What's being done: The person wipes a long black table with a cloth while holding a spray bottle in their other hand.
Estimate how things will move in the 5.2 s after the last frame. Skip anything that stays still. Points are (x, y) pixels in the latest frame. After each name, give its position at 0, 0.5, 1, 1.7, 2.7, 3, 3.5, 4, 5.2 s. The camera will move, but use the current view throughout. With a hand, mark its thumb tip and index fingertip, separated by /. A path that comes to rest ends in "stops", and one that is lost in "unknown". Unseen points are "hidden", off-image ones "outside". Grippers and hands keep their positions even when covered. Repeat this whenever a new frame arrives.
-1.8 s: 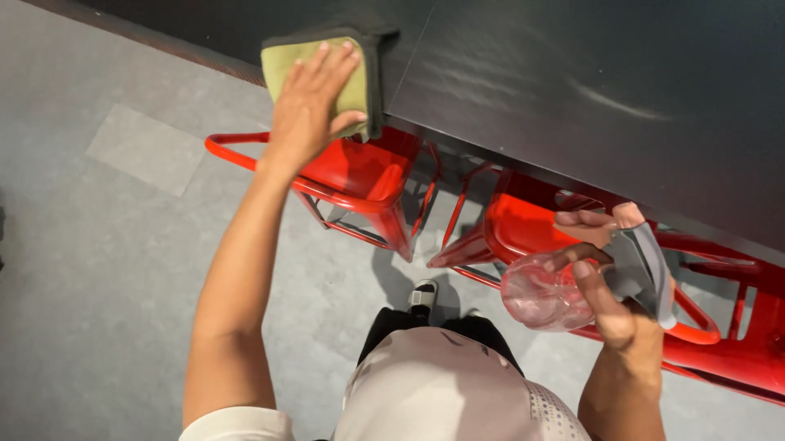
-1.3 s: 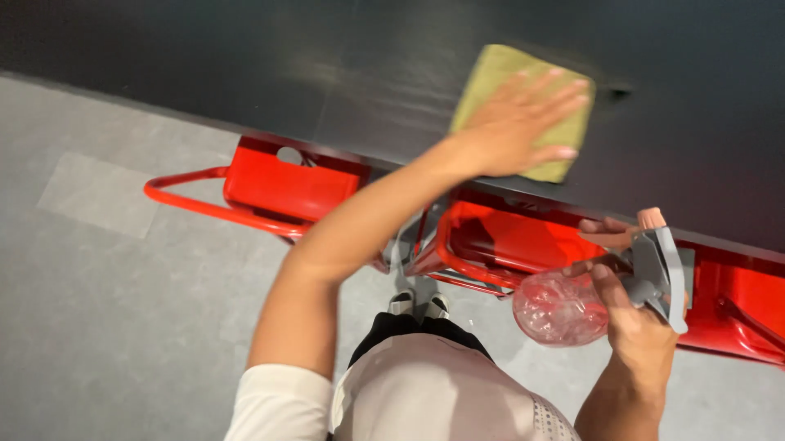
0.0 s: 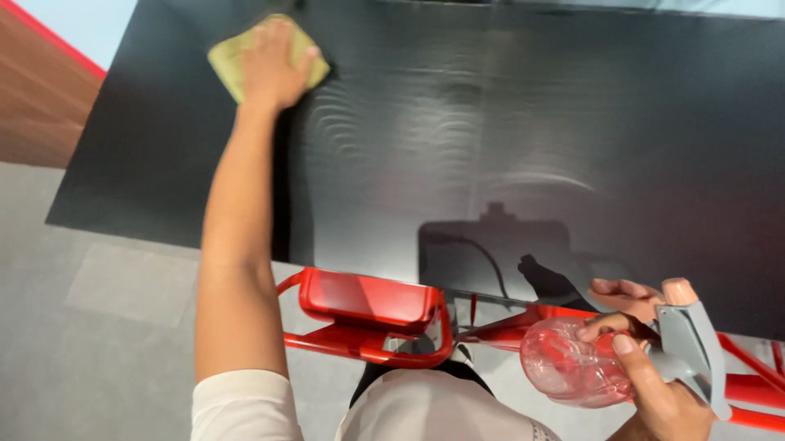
yellow-green cloth with dark trim: (269, 61) (544, 37) (466, 22) (262, 56) (262, 138) (382, 150) (490, 172) (259, 150) (568, 150)
pink spray bottle with gray trigger head: (619, 358) (641, 367) (650, 363) (591, 353) (551, 321) (557, 329) (537, 330) (492, 326) (573, 329)
left hand: (312, 53)/(283, 22) (592, 56)/(585, 7) (514, 35)/outside (311, 50)/(279, 14) (317, 150)/(299, 102) (426, 178)/(421, 121) (516, 226)/(545, 165) (299, 188)/(287, 127) (599, 195)/(614, 136)
right hand: (620, 338)/(653, 282) (654, 349)/(669, 312) (654, 349)/(663, 310) (591, 334)/(616, 279) (545, 299)/(579, 238) (558, 308)/(600, 254) (535, 308)/(574, 253) (486, 304)/(515, 245) (577, 310)/(620, 264)

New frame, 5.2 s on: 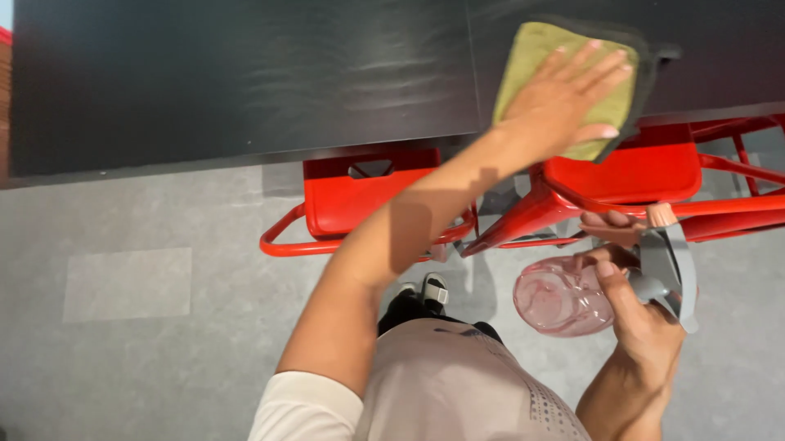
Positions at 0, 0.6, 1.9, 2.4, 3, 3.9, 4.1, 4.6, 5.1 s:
yellow-green cloth with dark trim: (573, 89) (247, 57) hidden (333, 58) (571, 84) (527, 84) (527, 84) (510, 109) outside
pink spray bottle with gray trigger head: (601, 284) (597, 294) (602, 259) (616, 268) (654, 240) (585, 178) (522, 200) (360, 152) (324, 150)
left hand: (609, 135)/(622, 67) (294, 49)/(265, 10) unknown
right hand: (604, 264)/(647, 209) (590, 275)/(624, 202) (594, 244)/(621, 190) (607, 253)/(629, 190) (646, 219)/(679, 160) (571, 165)/(575, 115) (504, 223)/(502, 126) (480, 144)/(467, 95) (460, 11)/outside

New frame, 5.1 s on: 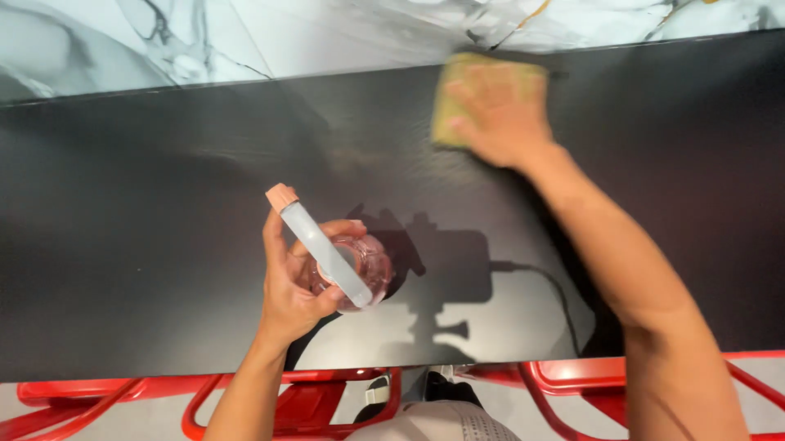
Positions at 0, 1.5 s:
yellow-green cloth with dark trim: (492, 103) (545, 95)
pink spray bottle with gray trigger head: (339, 261) (384, 311)
left hand: (350, 286)/(292, 196) (402, 319)/(382, 245)
right hand: (457, 132)/(457, 90) (507, 123)/(513, 82)

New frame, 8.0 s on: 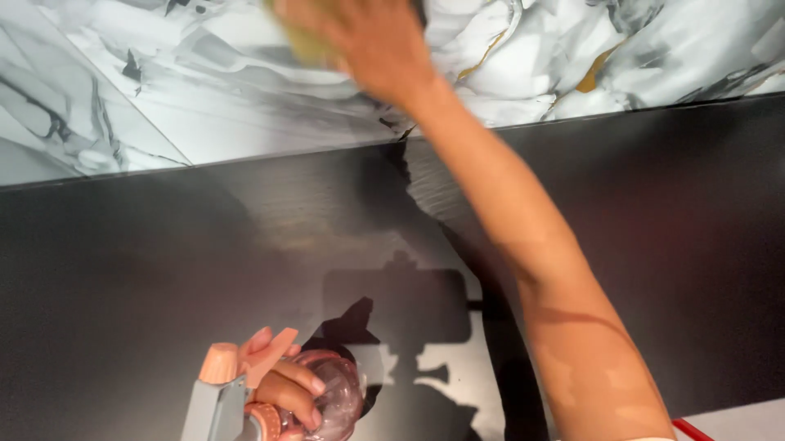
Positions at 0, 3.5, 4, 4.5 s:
yellow-green cloth with dark trim: (337, 22) hidden (255, 76) (236, 113)
pink spray bottle with gray trigger head: (280, 402) outside outside (266, 418)
left hand: (267, 385)/(266, 343) outside/(204, 362) outside/(202, 362) (287, 431)/(276, 332)

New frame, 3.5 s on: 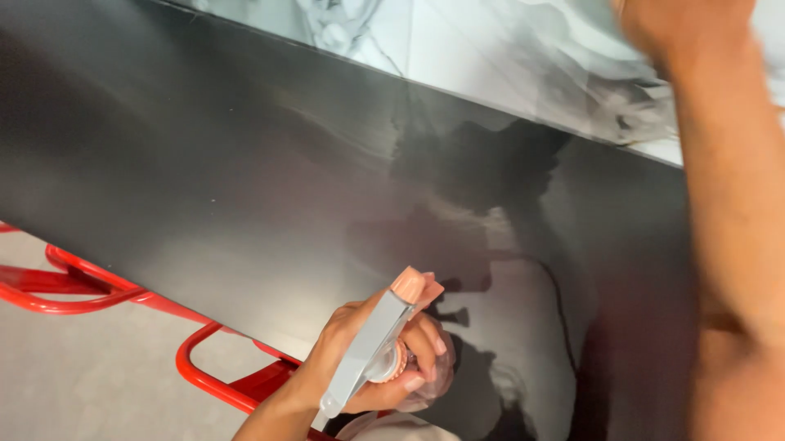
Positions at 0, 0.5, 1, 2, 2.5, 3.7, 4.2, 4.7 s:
yellow-green cloth with dark trim: hidden (487, 41) (447, 69) (384, 114) (530, 112) outside (491, 157) (700, 221)
pink spray bottle with gray trigger head: (392, 355) (384, 351) (439, 344) (324, 407) (345, 417) (417, 413) (420, 419) (405, 410)
left hand: (423, 369)/(428, 272) (407, 368)/(405, 272) (453, 364)/(460, 275) (350, 425)/(330, 317) (368, 434)/(362, 331) (439, 429)/(445, 337) (448, 439)/(449, 343) (427, 424)/(419, 321)

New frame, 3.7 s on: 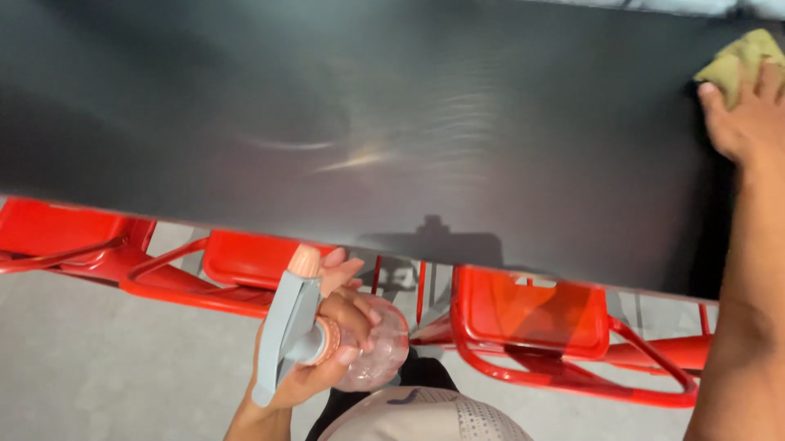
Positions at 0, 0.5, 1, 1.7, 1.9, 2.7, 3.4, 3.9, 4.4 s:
yellow-green cloth with dark trim: (743, 67) (412, 86) (635, 106) (414, 173) (515, 160) (561, 169) (759, 94) (499, 70) (362, 149)
pink spray bottle with gray trigger head: (331, 336) (339, 342) (325, 336) (356, 375) (367, 370) (407, 338) (399, 364) (328, 331) (330, 304)
left hand: (357, 347)/(352, 262) (369, 354)/(361, 268) (349, 345)/(328, 253) (376, 381)/(380, 303) (390, 376)/(395, 326) (447, 337)/(438, 272) (421, 342)/(386, 276) (358, 325)/(325, 256) (355, 297)/(335, 236)
right hand: (703, 86)/(744, 56) (380, 127)/(381, 83) (594, 118)/(635, 91) (392, 197)/(387, 162) (491, 181)/(505, 143) (515, 203)/(527, 160) (691, 99)/(732, 63) (448, 102)/(468, 58) (344, 207)/(329, 163)

